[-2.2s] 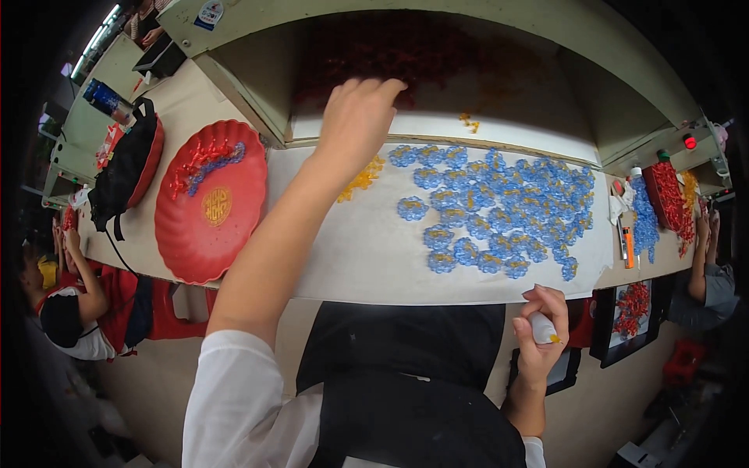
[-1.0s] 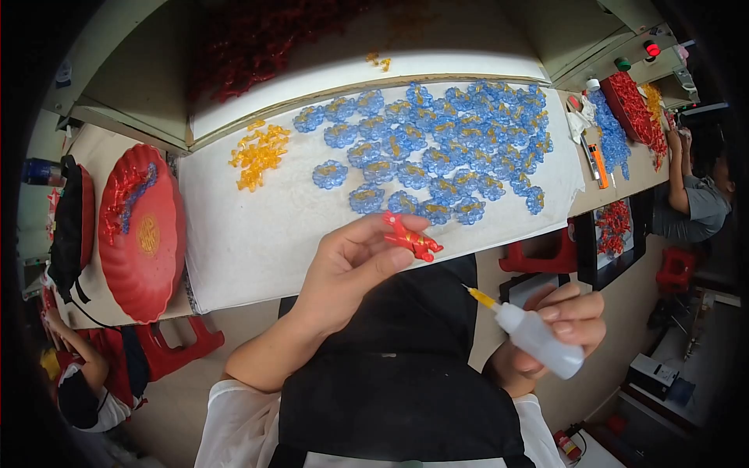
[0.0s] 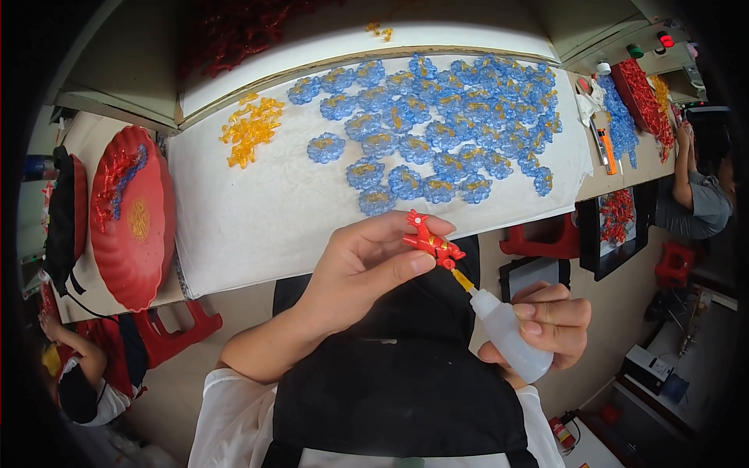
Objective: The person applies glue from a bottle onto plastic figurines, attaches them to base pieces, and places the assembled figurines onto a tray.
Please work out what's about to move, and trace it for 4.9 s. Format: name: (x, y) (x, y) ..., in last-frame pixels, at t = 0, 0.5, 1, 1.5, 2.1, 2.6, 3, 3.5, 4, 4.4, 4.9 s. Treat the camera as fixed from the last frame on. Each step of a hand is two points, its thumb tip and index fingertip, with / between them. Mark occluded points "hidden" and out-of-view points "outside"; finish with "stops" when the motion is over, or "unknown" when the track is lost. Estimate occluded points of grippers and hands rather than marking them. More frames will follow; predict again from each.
white glue bottle with yellow nozzle: (510, 336) (505, 337) (503, 335) (506, 336) (523, 346) (511, 344) (504, 342) (565, 333) (585, 160) (574, 143) (581, 275)
red plastic horse figurine: (433, 243) (432, 245) (431, 247) (434, 246) (435, 251) (431, 257) (432, 260) (430, 244) (419, 226) (428, 228) (431, 252)
right hand: (462, 349)/(524, 330) (459, 347)/(517, 333) (455, 349)/(511, 327) (458, 345)/(516, 330) (475, 370)/(541, 342) (462, 367)/(525, 335) (456, 363)/(517, 334) (542, 346)/(587, 322) (570, 153)/(573, 144) (567, 144)/(567, 120) (544, 267)/(544, 246)

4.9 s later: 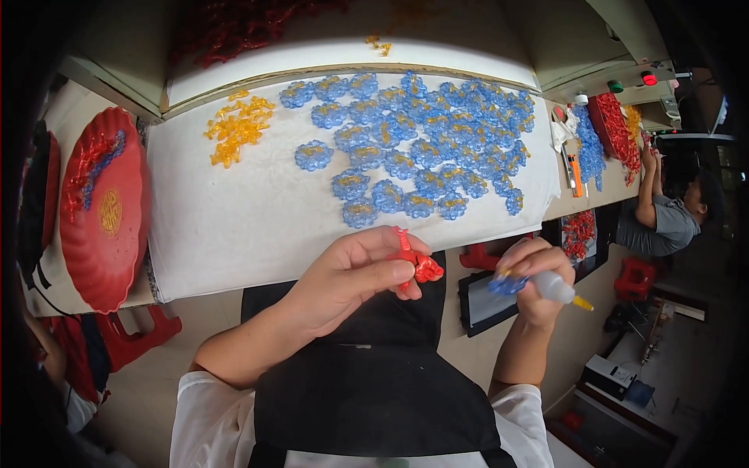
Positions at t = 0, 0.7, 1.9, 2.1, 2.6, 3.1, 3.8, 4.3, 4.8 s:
white glue bottle with yellow nozzle: (555, 289) (520, 307) (498, 323) (499, 321) (498, 311) (507, 305) (513, 273) (530, 252) (538, 264)
red plastic horse figurine: (419, 266) (426, 285) (419, 284) (418, 285) (418, 276) (337, 244) (76, 207) hidden hidden
translucent blue plastic base: (507, 284) (461, 313) (443, 319) (442, 318) (442, 310) (378, 272) (91, 212) hidden hidden
left hand: (407, 266)/(427, 253) (426, 298)/(440, 281) (426, 309)/(437, 280) (426, 310)/(437, 281) (426, 304)/(437, 276) (336, 274)/(341, 233) (84, 216)/(71, 204) (356, 167)/(362, 127) (333, 2)/outside
right hand: (520, 282)/(521, 263) (464, 316)/(468, 296) (452, 317)/(444, 303) (451, 312)/(441, 301) (449, 307)/(440, 296) (466, 281)/(495, 257) (484, 259)/(509, 215) (509, 253)/(530, 225) (528, 265)/(535, 245)

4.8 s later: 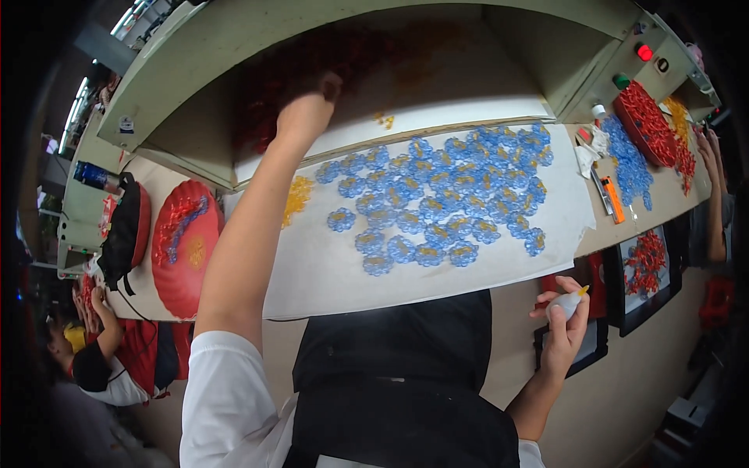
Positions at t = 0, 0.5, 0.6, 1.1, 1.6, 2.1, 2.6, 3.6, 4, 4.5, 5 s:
white glue bottle with yellow nozzle: (566, 304) (556, 309) (553, 311) (543, 301) (540, 308) (533, 310) (525, 312) (512, 317) (515, 332) (518, 329) (485, 364)
left hand: (341, 91)/(344, 84) (402, 56)/(403, 38) (399, 55)/(397, 39) (342, 78)/(337, 61) (363, 74)/(369, 59) (391, 63)/(386, 54) (367, 90)/(376, 82) (382, 282)/(403, 271) (381, 285)/(402, 278) (379, 298)/(393, 277) (392, 303)/(406, 288)
right hand: (554, 306)/(563, 284) (545, 311)/(554, 288) (542, 313)/(551, 290) (530, 301)/(539, 278) (528, 310)/(537, 287) unknown

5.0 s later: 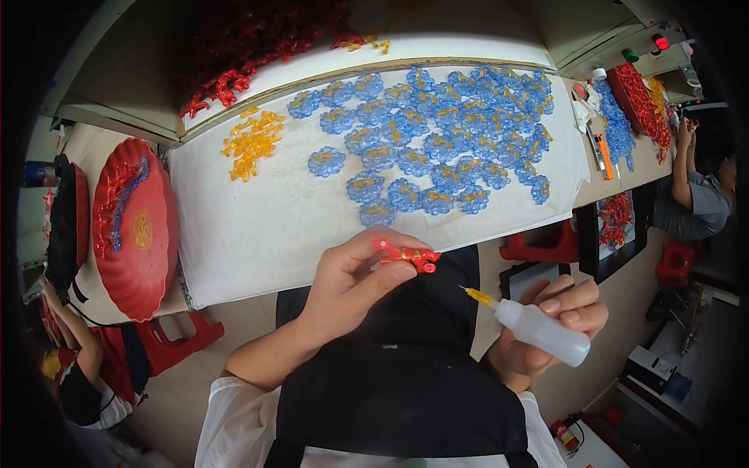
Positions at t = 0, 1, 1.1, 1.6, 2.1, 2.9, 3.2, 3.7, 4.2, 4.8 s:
white glue bottle with yellow nozzle: (541, 331) (504, 344) (503, 344) (503, 344) (503, 343) (490, 211) (492, 221) (483, 265) (472, 266) (469, 266)
red plastic horse figurine: (407, 256) (417, 267) (418, 268) (419, 268) (418, 269) (305, 216) stops
orange lighter: (605, 157) (605, 157) (605, 157) (605, 157) (605, 157) (605, 157) (603, 156) (608, 227) (514, 259) (503, 254)
right hand: (527, 377)/(561, 318) (461, 379)/(524, 342) (455, 373)/(522, 343) (456, 372)/(520, 343) (453, 376)/(518, 339) (514, 230)/(526, 213) (608, 171)/(611, 154) (601, 231)/(608, 218) (529, 250)/(502, 253) (516, 244)/(491, 253)

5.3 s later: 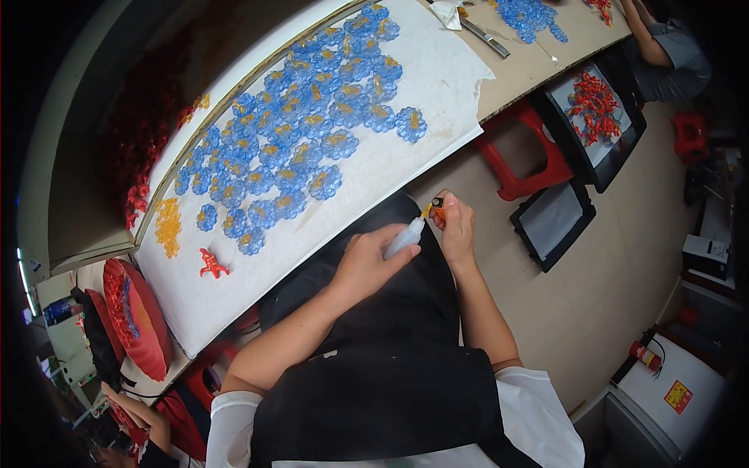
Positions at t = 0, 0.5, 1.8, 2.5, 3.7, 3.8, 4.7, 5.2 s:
white glue bottle with yellow nozzle: (405, 239) (405, 239) (355, 240) (307, 256) (308, 277) (306, 278) (308, 292) (307, 266)
orange lighter: (439, 211) (440, 211) hidden (460, 24) stops
crumpled white tissue: (446, 14) (446, 14) (448, 11) (351, 151) (320, 216) (332, 196) (347, 215) (353, 226)
left hand: (413, 251)/(408, 235) (415, 250)/(410, 234) (361, 251)/(369, 198) (297, 219)/(321, 211) (312, 225)/(337, 246) (312, 229)/(335, 251) (325, 249)/(344, 278) (322, 258)/(343, 253)
right hand: (451, 194)/(435, 214) (452, 194)/(438, 215) (461, 25)/(456, 11) (383, 141)/(387, 133) (329, 216)/(332, 190) (344, 194)/(353, 167) (355, 220)/(356, 169) (359, 238)/(346, 204)

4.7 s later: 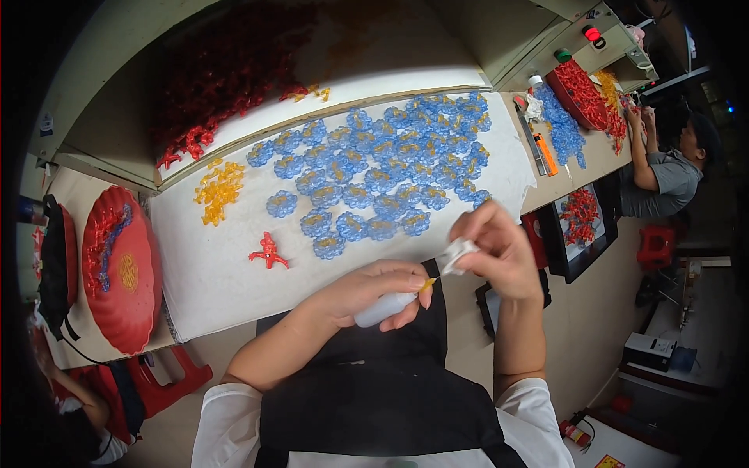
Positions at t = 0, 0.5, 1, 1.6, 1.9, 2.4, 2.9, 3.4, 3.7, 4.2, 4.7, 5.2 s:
white glue bottle with yellow nozzle: (386, 307) (400, 284) (402, 280) (436, 302) (436, 298) (420, 275) (419, 276) (418, 277) (418, 277) (419, 278) (419, 278) (442, 294)
orange lighter: (547, 154) (547, 154) (547, 154) (546, 149) (568, 197) (456, 278) (453, 272) (450, 270) (450, 270) (449, 270) (451, 271) (574, 200)
crumpled white tissue: (458, 255) (454, 263) (455, 264) (508, 139) stops
left hand: (420, 275)/(423, 301) (424, 281)/(432, 282) (426, 281)/(431, 273) (433, 274)/(444, 278) (444, 300)/(451, 282) (427, 288)/(427, 269) unknown
right hand: (465, 260)/(477, 227) (458, 273)/(460, 247) (464, 265)/(465, 246) (550, 155)/(554, 142) (560, 205)/(566, 191) (461, 268)/(442, 276) (464, 260)/(440, 274) (462, 260)/(439, 273) (461, 260)/(439, 273) (460, 260)/(438, 273) (461, 261)/(439, 273) (570, 207)/(574, 196)

